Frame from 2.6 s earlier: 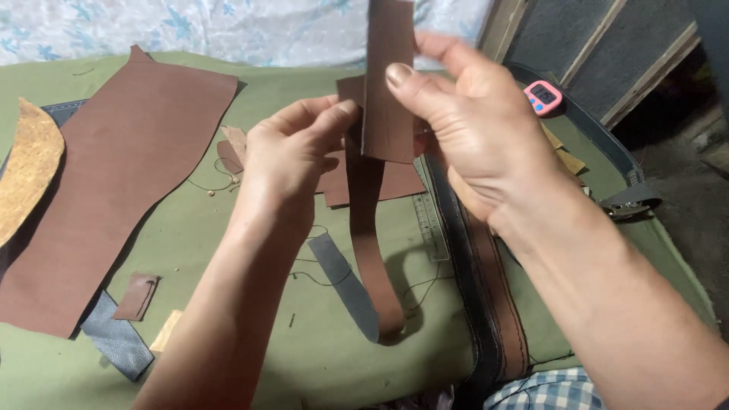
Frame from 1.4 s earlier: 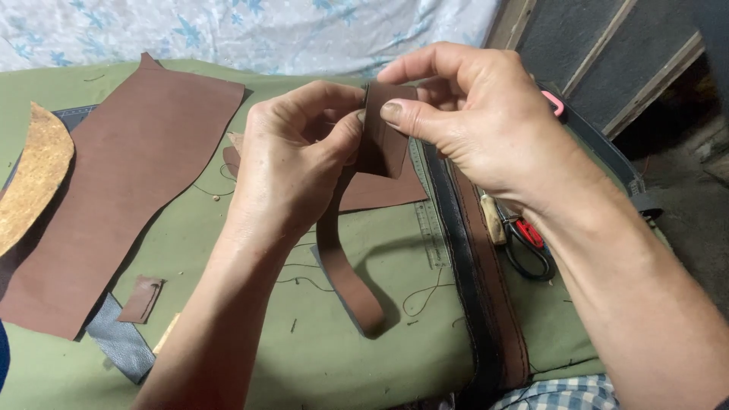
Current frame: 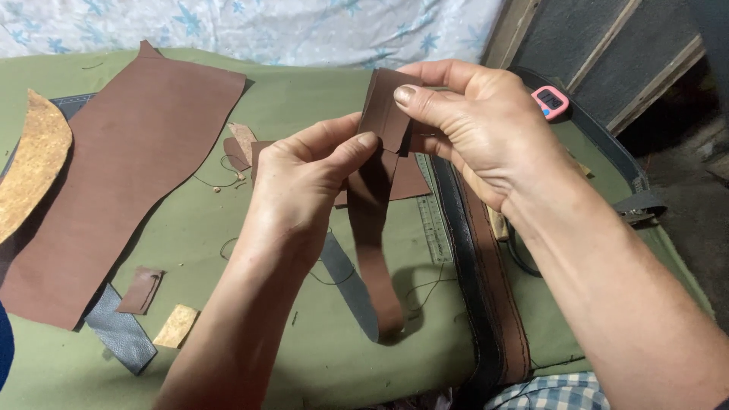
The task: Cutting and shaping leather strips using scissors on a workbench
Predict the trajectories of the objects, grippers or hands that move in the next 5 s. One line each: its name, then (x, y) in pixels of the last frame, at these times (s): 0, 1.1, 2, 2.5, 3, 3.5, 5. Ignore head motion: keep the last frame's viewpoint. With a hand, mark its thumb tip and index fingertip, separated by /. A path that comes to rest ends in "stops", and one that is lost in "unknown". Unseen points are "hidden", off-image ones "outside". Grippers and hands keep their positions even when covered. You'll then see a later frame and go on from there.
long brown leather strip: (371, 256) (383, 263) (389, 265) (379, 266) (373, 264) (352, 267) (328, 267)
short brown leather piece: (387, 112) (363, 119) (349, 109) (343, 119) (347, 130) (336, 125) (326, 153)
left hand: (372, 137)/(375, 117) (336, 110)/(341, 118) (341, 93)/(349, 109) (335, 105)/(342, 125) (339, 130)/(372, 142) (329, 127)/(348, 146) (320, 166)/(324, 194)
right hand: (397, 98)/(400, 73) (368, 132)/(362, 133) (361, 138)/(363, 119) (360, 155)/(357, 161) (363, 160)/(355, 168) (390, 146)/(391, 159) (431, 161)/(458, 170)

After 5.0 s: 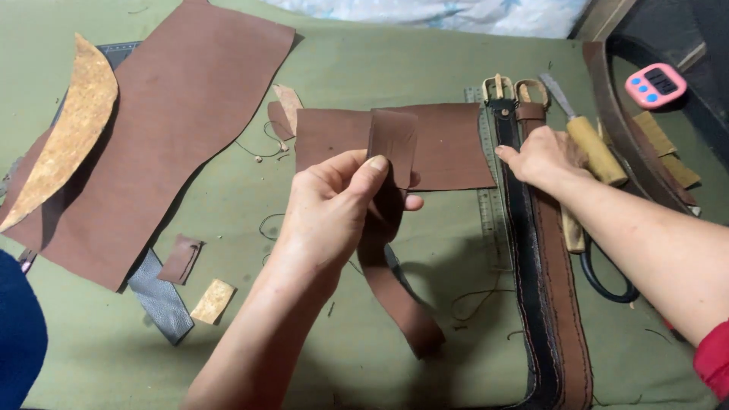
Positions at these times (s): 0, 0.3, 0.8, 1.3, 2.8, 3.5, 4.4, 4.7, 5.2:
long brown leather strip: (382, 279) (392, 268) (385, 271) (453, 253) (434, 257) (433, 266) (442, 285) (431, 280) (434, 275)
short brown leather piece: (393, 142) (404, 143) (379, 132) (459, 42) hidden hidden (500, 104) (493, 105) (481, 106)
black belt with gold buckle: (524, 251) (521, 241) (531, 244) (632, 289) (634, 346) (564, 319) (573, 333) hidden (563, 332)
left hand: (383, 157)/(385, 192) (396, 154)/(393, 191) (371, 151)/(360, 182) (457, 73)/(454, 95) (469, 81)/(490, 98) (503, 102)/(510, 94) (513, 145)/(539, 115) (481, 127)/(513, 109) (504, 130)/(499, 109)
right hand: (497, 147)/(527, 160) (491, 149)/(529, 154) (520, 129)/(534, 131) (524, 121)/(523, 104) (503, 126)/(498, 101) (488, 125)/(480, 109) (546, 45)/(537, 61) (547, 49)/(536, 60) (542, 45)/(528, 67)

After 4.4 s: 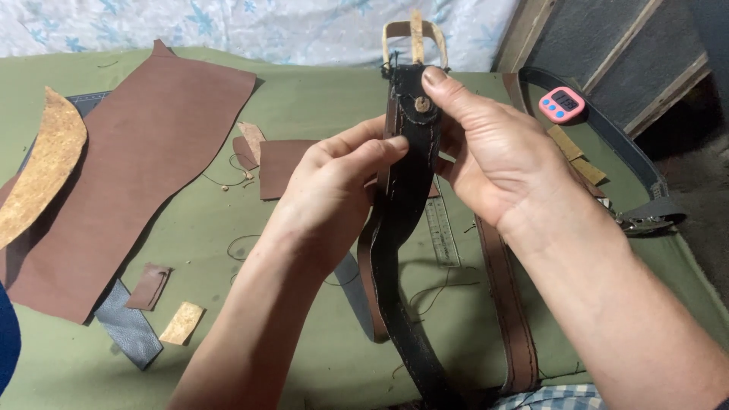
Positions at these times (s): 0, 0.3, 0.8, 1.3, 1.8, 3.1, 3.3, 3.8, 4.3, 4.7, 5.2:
long brown leather strip: (367, 262) (363, 263) (364, 257) (365, 260) (359, 259) (350, 251) (359, 239) stops
short brown leather piece: (392, 116) (388, 118) (383, 120) (385, 123) (380, 124) (361, 105) (358, 95) (357, 105) stops
left hand: (401, 144)/(425, 123) (383, 135)/(411, 122) (397, 135)/(400, 122) (395, 141)/(403, 126) (373, 143)/(401, 123) (341, 123)/(353, 133) (335, 119)/(351, 127) (334, 124)/(349, 135) (333, 128)/(348, 137) (329, 128)/(337, 140) (330, 132)/(338, 140)
right hand: (425, 74)/(424, 86) (428, 77)/(424, 85) (420, 74)/(418, 91) (422, 79)/(434, 100) (419, 81)/(428, 101) (430, 84)/(440, 90) (430, 89)/(431, 93) (430, 89)/(442, 104) (426, 93)/(438, 101) stops

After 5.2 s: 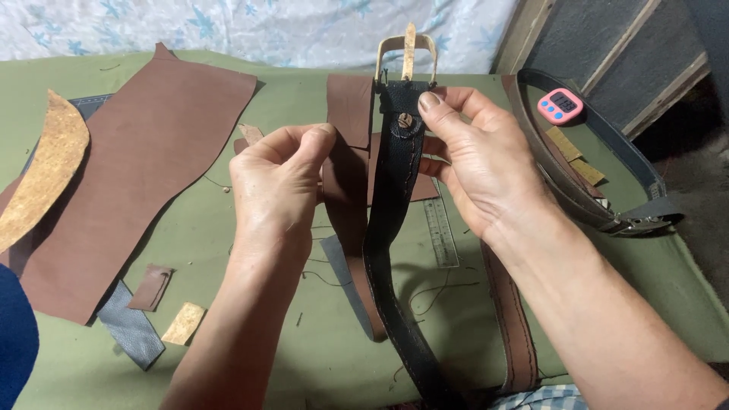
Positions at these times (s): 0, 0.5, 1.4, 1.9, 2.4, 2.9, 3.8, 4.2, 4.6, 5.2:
long brown leather strip: (352, 241) (351, 242) (351, 249) (356, 245) (372, 248) (367, 254) (367, 250) (366, 252) (363, 253) (395, 261)
short brown leather piece: (350, 109) (352, 111) (345, 119) (382, 116) (415, 107) (412, 97) (408, 112) (395, 110) (368, 118) (399, 187)
black belt with gold buckle: (379, 241) (378, 243) (382, 256) (388, 262) stops
left hand: (327, 136)/(336, 144) (329, 139)/(341, 150) (327, 136)/(332, 159) (358, 126)/(371, 142) (384, 104)/(390, 119) (397, 144)/(388, 121) (385, 140)/(393, 142) (377, 132)/(385, 129) (358, 124)/(369, 142) (401, 158)/(419, 162)
right hand: (423, 101)/(432, 102) (421, 103)/(430, 108) (436, 143)/(451, 148) (388, 94)/(387, 111) (424, 82)/(421, 93) (431, 77)/(423, 82) (415, 91)/(418, 98) (390, 131)/(394, 141) (375, 156)/(368, 162) (400, 214)/(399, 223)

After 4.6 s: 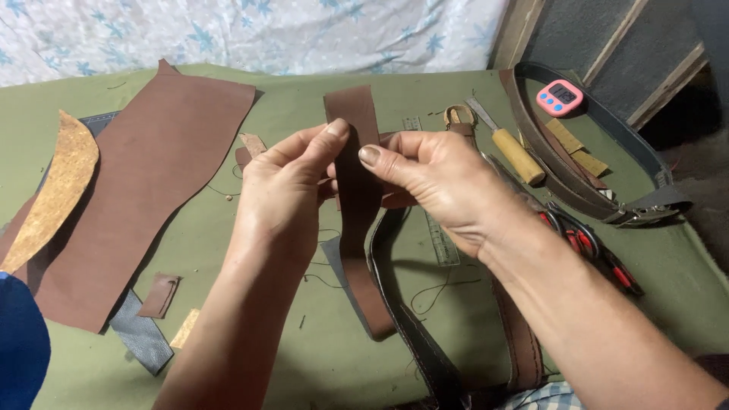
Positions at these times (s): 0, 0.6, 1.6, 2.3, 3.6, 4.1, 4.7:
long brown leather strip: (354, 251) (389, 258) (429, 256) (349, 177) (379, 266) (390, 289) (387, 305)
short brown leather piece: (352, 118) (389, 185) (422, 170) hidden (334, 174) (392, 240) (394, 238)
left hand: (341, 125)/(354, 142) (389, 156)/(409, 159) (418, 148)/(438, 143) (315, 191)/(316, 172) (314, 182)/(318, 168) (382, 236)/(380, 246) (387, 266)/(396, 279)
right hand: (362, 155)/(357, 162) (393, 211)/(392, 221) (429, 198)/(420, 196) (347, 246)/(333, 256) (411, 238)/(409, 234) (377, 221)/(365, 222) (381, 229)/(361, 233)

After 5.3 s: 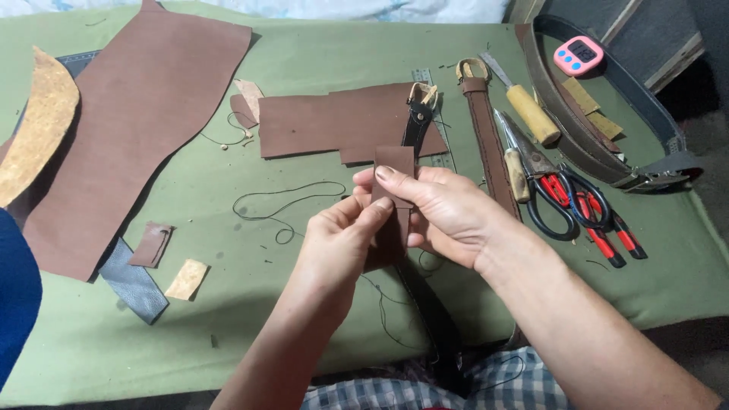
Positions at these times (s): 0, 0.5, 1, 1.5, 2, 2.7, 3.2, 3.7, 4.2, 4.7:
long brown leather strip: (386, 245) (386, 243) (387, 238) (389, 241) (391, 227) (329, 204) (184, 193) (152, 204) stops
short brown leather piece: (394, 174) (393, 175) (395, 172) (395, 176) (434, 141) (559, 91) (471, 129) (389, 161) (338, 114) (358, 142)
left hand: (391, 203)/(400, 206) (388, 200)/(399, 205) (387, 200)/(401, 203) (391, 201)/(405, 206) (408, 253)/(405, 252) (263, 241)/(273, 237) (165, 185)/(172, 188) (374, 168)/(373, 152) (340, 137)/(335, 124) (319, 159)/(330, 113)
right hand: (374, 166)/(365, 182) (378, 154)/(386, 182) (377, 154)/(398, 182) (375, 159)/(392, 184) (422, 139)/(405, 142) (561, 85)/(545, 75) (485, 106)/(455, 113) (425, 133)/(368, 172) (399, 146)/(380, 162) (385, 133)/(370, 136)

